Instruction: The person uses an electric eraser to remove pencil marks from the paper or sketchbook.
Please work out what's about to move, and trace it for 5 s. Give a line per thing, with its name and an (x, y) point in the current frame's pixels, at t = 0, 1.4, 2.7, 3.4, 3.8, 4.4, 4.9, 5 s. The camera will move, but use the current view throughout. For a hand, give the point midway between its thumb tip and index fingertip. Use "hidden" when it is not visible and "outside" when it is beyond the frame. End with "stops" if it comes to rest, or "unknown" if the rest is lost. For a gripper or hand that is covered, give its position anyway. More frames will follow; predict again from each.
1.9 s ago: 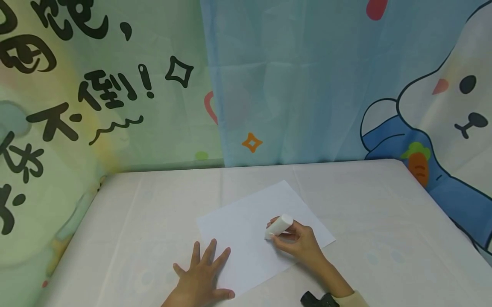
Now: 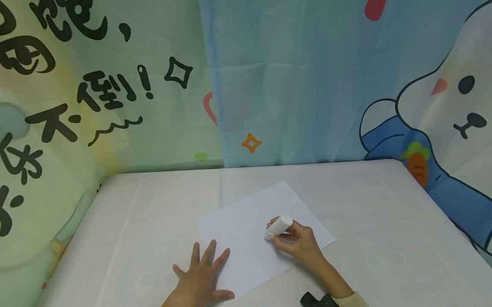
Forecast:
white electric eraser: (279, 226) (275, 230) (277, 228) (276, 228) (274, 231) (272, 233) stops
right hand: (286, 226) (282, 229) (284, 227) (284, 228) (281, 229) (280, 232) stops

